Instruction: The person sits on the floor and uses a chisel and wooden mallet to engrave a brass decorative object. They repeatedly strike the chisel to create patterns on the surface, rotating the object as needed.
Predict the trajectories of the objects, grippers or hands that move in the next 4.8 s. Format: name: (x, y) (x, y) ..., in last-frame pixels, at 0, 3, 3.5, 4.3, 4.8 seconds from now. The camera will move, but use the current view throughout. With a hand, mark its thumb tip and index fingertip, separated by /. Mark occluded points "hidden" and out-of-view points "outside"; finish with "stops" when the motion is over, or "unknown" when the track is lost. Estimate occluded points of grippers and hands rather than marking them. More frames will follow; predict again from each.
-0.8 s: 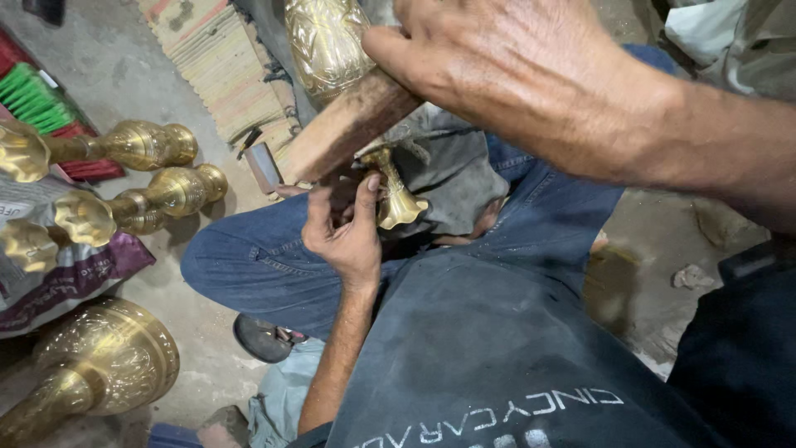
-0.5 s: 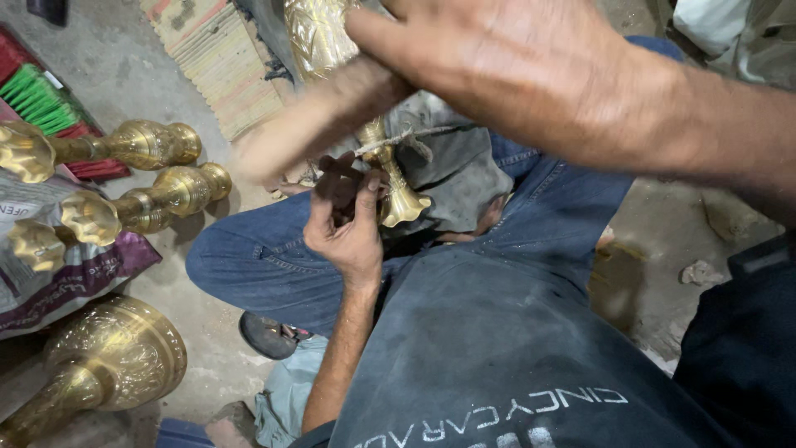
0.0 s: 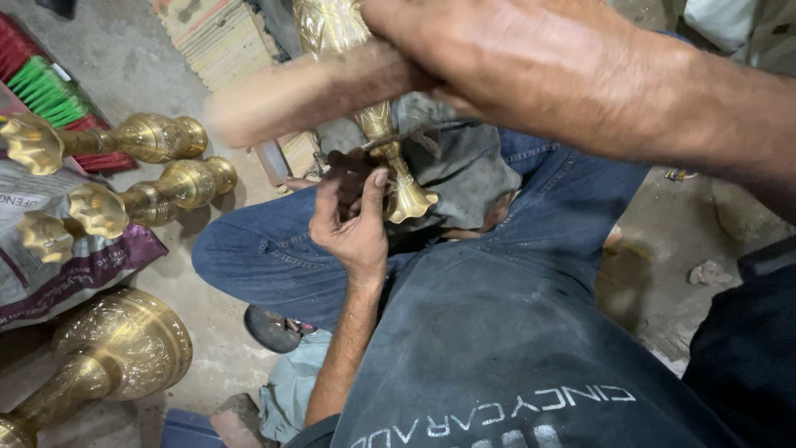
wooden block mallet: (367, 75) hidden hidden (501, 90) (531, 113)
dark metal chisel: (352, 168) (313, 169) (353, 161) (414, 132) (427, 141)
engraved brass vase: (346, 35) (366, 78) (363, 77) stops
left hand: (375, 175)/(355, 164) (333, 177)/(315, 158) (370, 173)/(350, 152) (419, 159)/(418, 119) (428, 163)/(431, 125)
right hand: (418, 75)/(395, 27) (417, 35)/(425, 10) unknown

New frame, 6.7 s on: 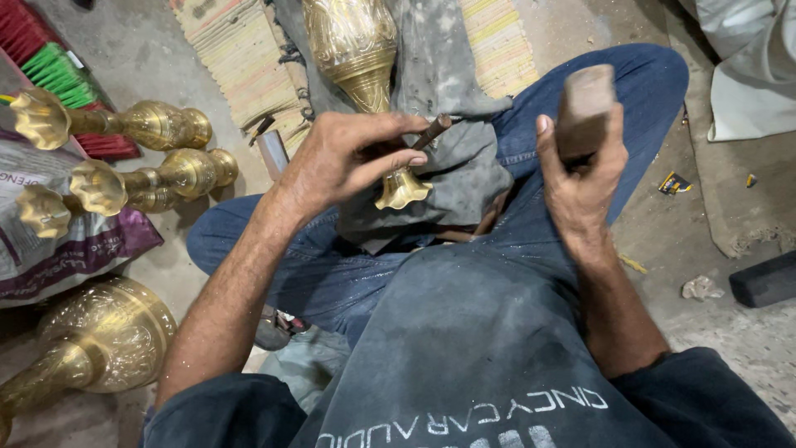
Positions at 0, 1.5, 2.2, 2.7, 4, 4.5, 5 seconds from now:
wooden block mallet: (585, 121) (535, 134) (535, 143) (526, 138) hidden outside (416, 57)
dark metal chisel: (420, 141) (419, 152) (430, 163) (421, 158) (314, 170) (383, 158) (379, 150)
engraved brass vase: (361, 70) (361, 70) (361, 70) (361, 70) hidden (374, 72) (353, 37)
left hand: (418, 161)/(423, 124) (415, 175)/(424, 142) (421, 181)/(437, 145) (413, 181)/(428, 144) (330, 173)/(315, 155) (405, 152)/(378, 133) (393, 157)/(374, 142)
right hand: (542, 125)/(576, 112) (549, 136)/(562, 117) (547, 122)/(567, 122) (557, 131)/(563, 112) unknown

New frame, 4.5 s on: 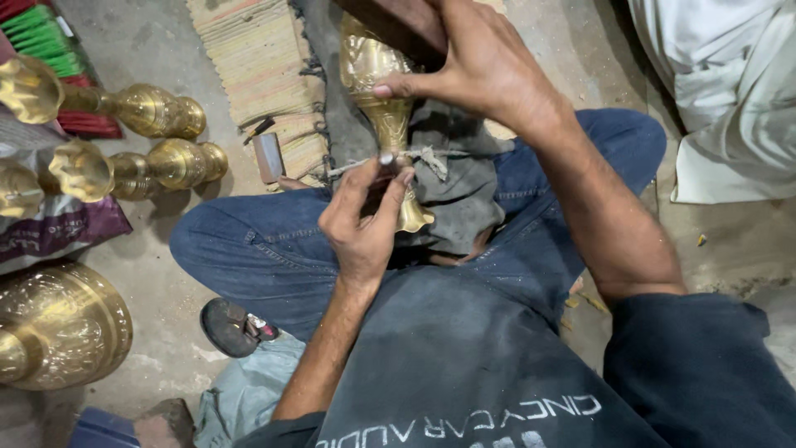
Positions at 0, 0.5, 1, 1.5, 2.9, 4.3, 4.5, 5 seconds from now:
wooden block mallet: (408, 25) (435, 93) (445, 103) (439, 110) (449, 88) (444, 105) (452, 101) (466, 73)
dark metal chisel: (382, 178) (379, 170) (374, 173) (370, 186) (366, 167) (369, 167) (370, 167) (370, 157)
engraved brass vase: (384, 95) (384, 70) stops
left hand: (404, 175)/(381, 154) (392, 178)/(376, 162) (389, 177)/(371, 160) (393, 179)/(377, 164) (384, 176)/(362, 153) stops
right hand: (398, 95)/outside (490, 89)/(481, 53) (524, 92)/(519, 82) (489, 100)/(488, 71) (502, 93)/(497, 57) (523, 89)/(518, 62) (531, 85)/(529, 65) (526, 92)/(523, 67)

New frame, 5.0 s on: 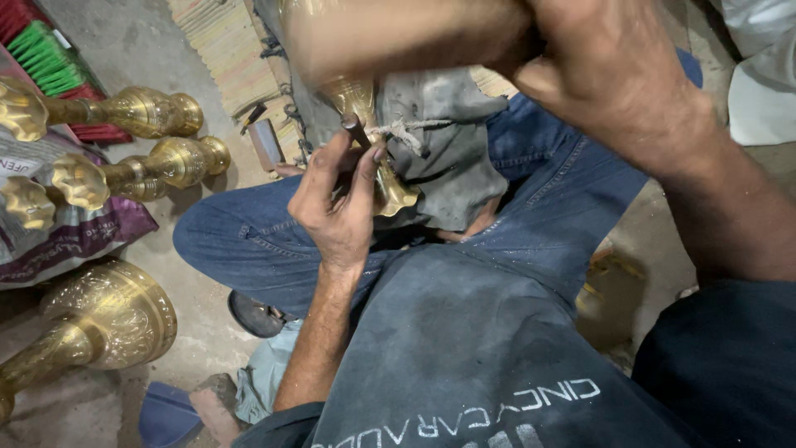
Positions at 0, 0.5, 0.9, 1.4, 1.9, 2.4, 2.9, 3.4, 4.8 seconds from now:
wooden block mallet: (448, 27) (441, 73) (445, 49) (433, 32) (433, 63) (444, 55) (455, 63) (463, 82) (461, 34)
dark metal chisel: (359, 134) (363, 140) (360, 132) (356, 145) (350, 142) (360, 137) (371, 132) (347, 150) (381, 123)
left hand: (371, 154)/(347, 133) (367, 154)/(347, 126) (367, 155)/(349, 129) (368, 156)/(349, 134) (364, 154)/(334, 137) (374, 153)/(346, 128) (379, 153)/(358, 126) (365, 155)/(341, 133) (394, 151)/(370, 130)
right hand: (522, 40)/(511, 10) (518, 54)/(506, 16) (524, 54)/(513, 17) (512, 48)/(508, 18) (507, 48)/(514, 15) (543, 49)/(529, 12) (528, 68)/(526, 29) (495, 100)/(486, 50) (500, 71)/(505, 24)

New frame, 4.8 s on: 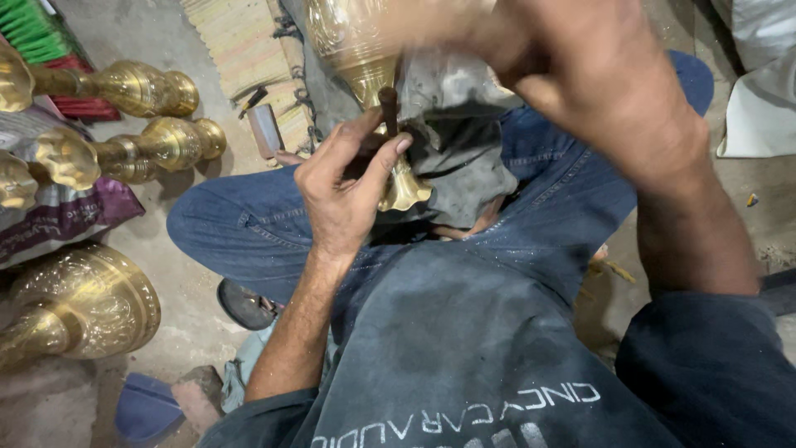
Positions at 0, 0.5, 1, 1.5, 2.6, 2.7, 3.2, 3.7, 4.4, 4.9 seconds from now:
wooden block mallet: (479, 27) (478, 56) (498, 28) (489, 31) (505, 28) (476, 32) (477, 49) (488, 44) (473, 44) (498, 64)
dark metal chisel: (389, 115) (392, 121) (392, 118) (391, 120) (377, 135) (382, 130) (384, 115) (378, 134) (387, 126) (401, 115)
left hand: (401, 144)/(377, 121) (401, 143)/(381, 116) (397, 148)/(379, 117) (396, 148)/(378, 118) (386, 149)/(371, 125) (390, 152)/(370, 129) (396, 137)/(374, 115) (394, 155)/(372, 131) (395, 152)/(374, 128) (403, 144)/(389, 109)
right hand: (515, 68)/(525, 19) (527, 66)/(524, 25) (509, 67)/(528, 19) (541, 78)/(534, 38) (530, 57)/(539, 30) (536, 61)/(537, 22) (534, 59)/(527, 19) (546, 59)/(549, 24) (514, 60)/(528, 22) (522, 83)/(524, 44)

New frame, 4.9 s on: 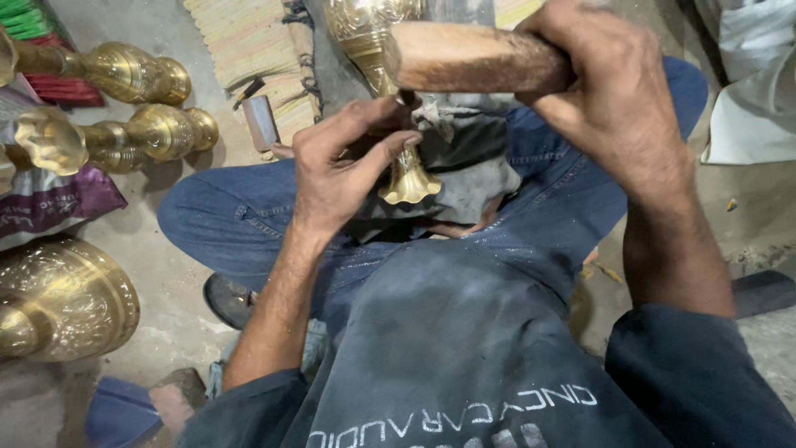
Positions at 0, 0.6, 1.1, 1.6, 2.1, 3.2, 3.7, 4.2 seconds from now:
wooden block mallet: (504, 62) (517, 52) (509, 52) (506, 54) (539, 29) (543, 39) (579, 34) (598, 37)
dark metal chisel: (405, 109) (414, 110) (412, 110) (411, 115) (408, 108) (406, 112) (431, 107) (438, 100)
left hand: (406, 139)/(394, 103) (407, 126)/(404, 102) (413, 132)/(402, 105) (403, 130)/(407, 106) (403, 130)/(399, 95) (399, 134)/(396, 99) (424, 138)/(422, 96) (434, 132)/(426, 91)
right hand: (527, 81)/(532, 42) (574, 66)/(568, 31) (563, 52)/(561, 16) (581, 72)/(571, 31) (583, 70)/(570, 31) (569, 92)/(563, 52) (551, 79)/(569, 47) (555, 80)/(579, 45)

